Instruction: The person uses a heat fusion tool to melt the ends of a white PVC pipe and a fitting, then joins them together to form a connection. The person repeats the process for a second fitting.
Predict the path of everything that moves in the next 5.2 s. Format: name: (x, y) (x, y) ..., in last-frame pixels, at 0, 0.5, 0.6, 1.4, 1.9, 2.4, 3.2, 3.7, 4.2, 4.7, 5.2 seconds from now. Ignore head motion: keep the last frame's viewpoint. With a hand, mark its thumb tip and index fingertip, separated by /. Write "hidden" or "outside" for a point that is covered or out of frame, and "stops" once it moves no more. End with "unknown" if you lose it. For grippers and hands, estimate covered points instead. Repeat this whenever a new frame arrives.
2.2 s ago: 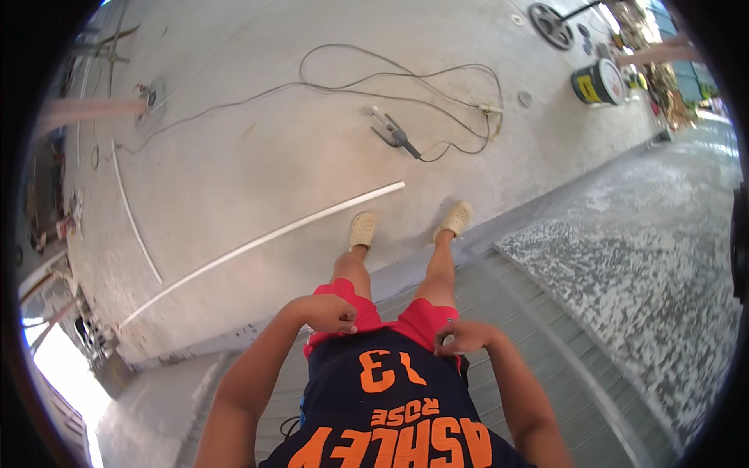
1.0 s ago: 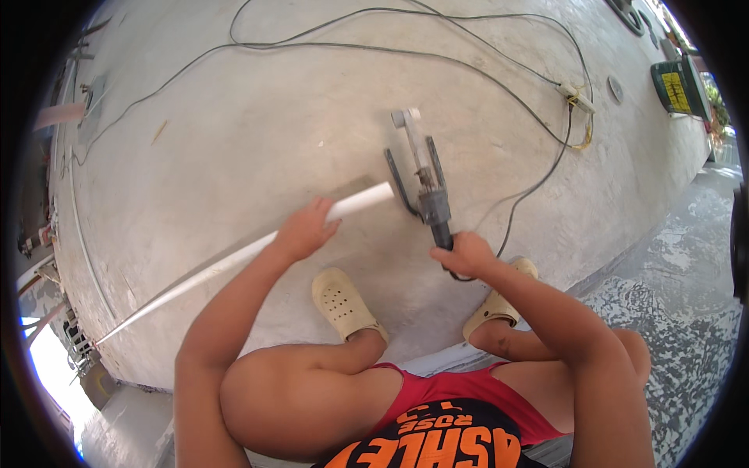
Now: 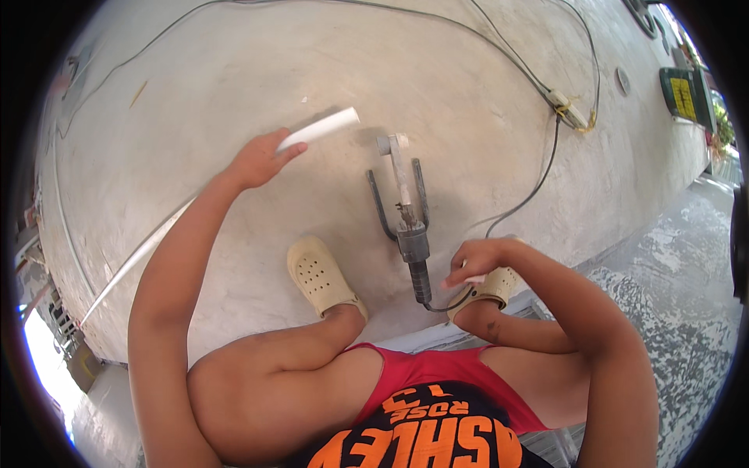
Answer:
long white PVC pipe with red stripe: (180, 212) (260, 112) (245, 100) (236, 107) (171, 227) (209, 237) (211, 227) (211, 224) (205, 224) (203, 219) (195, 219)
gray heat fusion tool with stand: (410, 226) (380, 225) (373, 230) (384, 228) (391, 228) stops
short white pipe fitting: (476, 277) (460, 289) (457, 291) (429, 310) (480, 187) (444, 151) (397, 144) (399, 142) (400, 143) stops
left hand: (304, 146)/(288, 147) (272, 116)/(259, 119) (258, 107)/(245, 109) (248, 112)/(242, 101) (260, 175)/(255, 168) (303, 194)/(290, 191) (304, 188)/(293, 184) (309, 185)/(298, 183) (308, 186)/(299, 183) (311, 189)/(303, 184) (311, 193)/(300, 192)
right hand: (448, 283)/(456, 279) (396, 303)/(409, 296) (390, 304)/(407, 297) (398, 300)/(400, 304) (466, 196)/(469, 185) (430, 153)/(436, 140) (396, 132)/(391, 140) (395, 130)/(393, 139) (394, 136)/(395, 140) (391, 140)/(395, 141) (391, 146)/(395, 146)

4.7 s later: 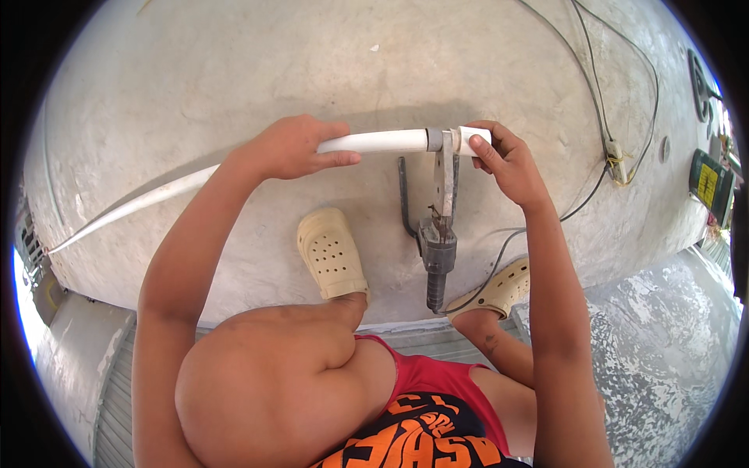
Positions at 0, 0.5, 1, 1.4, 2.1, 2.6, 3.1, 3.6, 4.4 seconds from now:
long white PVC pipe with red stripe: (207, 175) (195, 176) (196, 177) (248, 168) (247, 170) (209, 167) (269, 162) (269, 169) (276, 169)
short white pipe fitting: (474, 140) (471, 145) (466, 145) (460, 147) (460, 148) (457, 147) (456, 152) (459, 154) (464, 162)
left hand: (357, 161)/(340, 147) (354, 165)/(335, 156) (349, 178)/(331, 165) (328, 167)/(324, 165) (314, 189)/(293, 184) (289, 171)/(282, 168) (283, 192)/(271, 186) (265, 177)/(261, 176) (264, 181)/(260, 181)
right hand: (470, 136)/(465, 133) (467, 142)/(462, 138) (476, 119)/(462, 139) (472, 121)/(458, 140) (472, 124)/(458, 143) (470, 124)/(459, 143) (468, 132)/(461, 148) (474, 133)/(461, 150) (477, 142)/(467, 158)

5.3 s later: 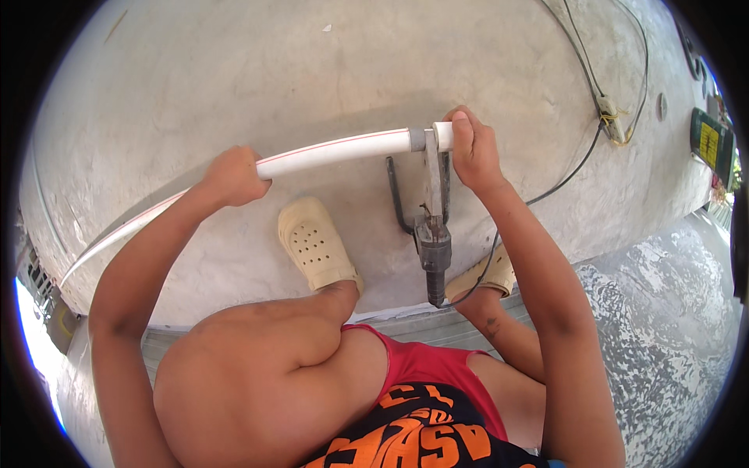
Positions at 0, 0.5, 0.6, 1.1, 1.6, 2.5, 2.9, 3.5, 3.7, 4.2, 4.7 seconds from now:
long white PVC pipe with red stripe: (263, 168) (267, 170) (269, 172) (272, 179) (274, 174) (278, 173) (282, 174) (214, 197) (217, 196) (225, 194) (296, 176)
gray heat fusion tool with stand: (433, 227) (438, 232) (440, 234) (444, 234) (448, 238) (452, 238) (453, 237) (452, 240) (451, 240) (465, 244) (475, 252)
short white pipe fitting: (445, 136) (447, 139) (451, 141) (454, 148) (457, 143) (462, 144) (463, 147) (464, 150) (465, 149) (477, 146) (480, 149)
left hand: (260, 182)/(255, 181) (257, 184)/(252, 182) (260, 191)/(251, 187) (266, 191)/(261, 189) (266, 192)/(256, 191) (271, 187)/(262, 187) (271, 190)/(264, 188) (275, 187)/(274, 183) (276, 187)/(274, 180) (285, 186)/(282, 179) (284, 192)/(277, 184)
right hand: (458, 112)/(448, 128) (459, 113)/(448, 130) (462, 117)/(450, 133) (467, 125)/(455, 141) (470, 120)/(457, 135) (475, 121)/(462, 136) (475, 124)/(464, 137) (478, 128)/(467, 141) (478, 127)/(467, 139) (489, 123)/(478, 136) (493, 125)/(480, 139)

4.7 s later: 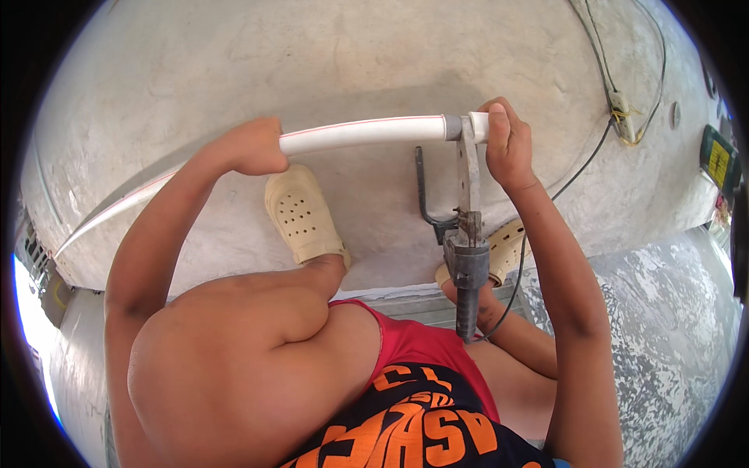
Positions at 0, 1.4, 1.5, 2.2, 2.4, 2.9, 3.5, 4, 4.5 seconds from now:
long white PVC pipe with red stripe: (287, 144) (220, 154) (220, 154) (217, 153) (216, 154) (210, 153) stops
gray heat fusion tool with stand: (467, 234) (458, 206) (458, 206) (457, 204) (456, 205) (456, 202) (457, 203) (458, 206) (470, 203)
short white pipe fitting: (480, 126) (480, 121) (481, 121) (480, 116) (482, 117) (484, 113) (522, 93) stops
left hand: (273, 159)/(267, 152) (283, 146)/(282, 141) (282, 145)/(281, 140) (281, 138)/(281, 136) (281, 138)/(280, 136) (282, 141)/(279, 137) stops
right hand: (495, 103)/(481, 117) (493, 94)/(482, 116) (493, 92)/(483, 117) (493, 91)/(486, 118) (493, 92)/(487, 125) (508, 99)/(494, 99) (532, 93)/(532, 82) (466, 230)/(484, 230) (438, 247)/(453, 254)

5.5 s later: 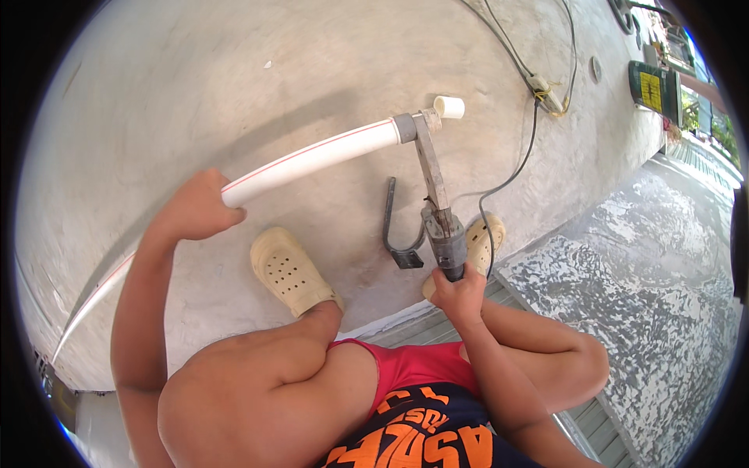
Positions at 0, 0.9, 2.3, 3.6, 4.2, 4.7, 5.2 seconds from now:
long white PVC pipe with red stripe: (232, 194) (189, 158) (190, 209) (315, 321) (324, 331) (327, 405) (329, 384)
gray heat fusion tool with stand: (440, 220) (453, 260) (418, 253) stops
short white pipe fitting: (449, 108) (449, 108) (449, 108) (522, 278) (518, 286) (552, 354) (557, 342)
left hand: (231, 214)/(220, 214) (197, 169)/(176, 178) (210, 219)/(189, 222) (344, 344)/(332, 324) (348, 349)/(336, 334) (329, 413)/(320, 423) (330, 395)/(324, 401)
right hand: (434, 269)/(447, 264) (416, 306)/(416, 313) (452, 125)/(457, 93) (515, 299)/(505, 260) (509, 317)/(500, 270) (539, 380)/(532, 334) (524, 373)/(536, 315)

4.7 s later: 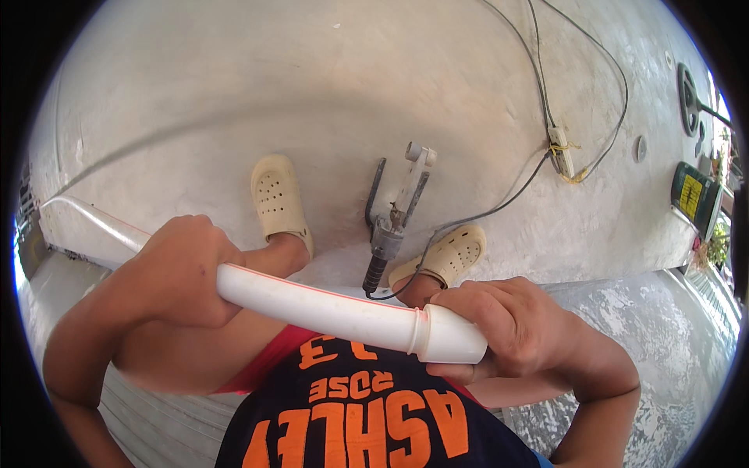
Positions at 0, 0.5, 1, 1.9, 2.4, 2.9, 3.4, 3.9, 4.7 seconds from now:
long white PVC pipe with red stripe: (234, 283) (246, 267) (243, 278) (178, 232) (179, 228) (180, 224) (182, 222) (180, 205) (184, 200)
short white pipe fitting: (454, 336) (465, 321) (504, 333) (469, 320) (431, 299) (417, 291) (416, 289) (431, 239) (440, 237)
left hand: (230, 290)/(219, 296) (241, 275)/(235, 281) (242, 291)/(229, 285) (275, 284)/(291, 264) (264, 275)/(273, 260) (259, 265)/(259, 252) (274, 266)/(263, 248) (279, 246)/(273, 223) (315, 249)/(314, 233)
right hand: (434, 370)/(440, 302) (421, 351)/(449, 280) outside/(522, 262) (618, 360)/(457, 199) (550, 269)/(402, 193) (577, 214)/(406, 197) (585, 227)/(388, 174) (521, 107)/(392, 138) (477, 114)/(390, 168)

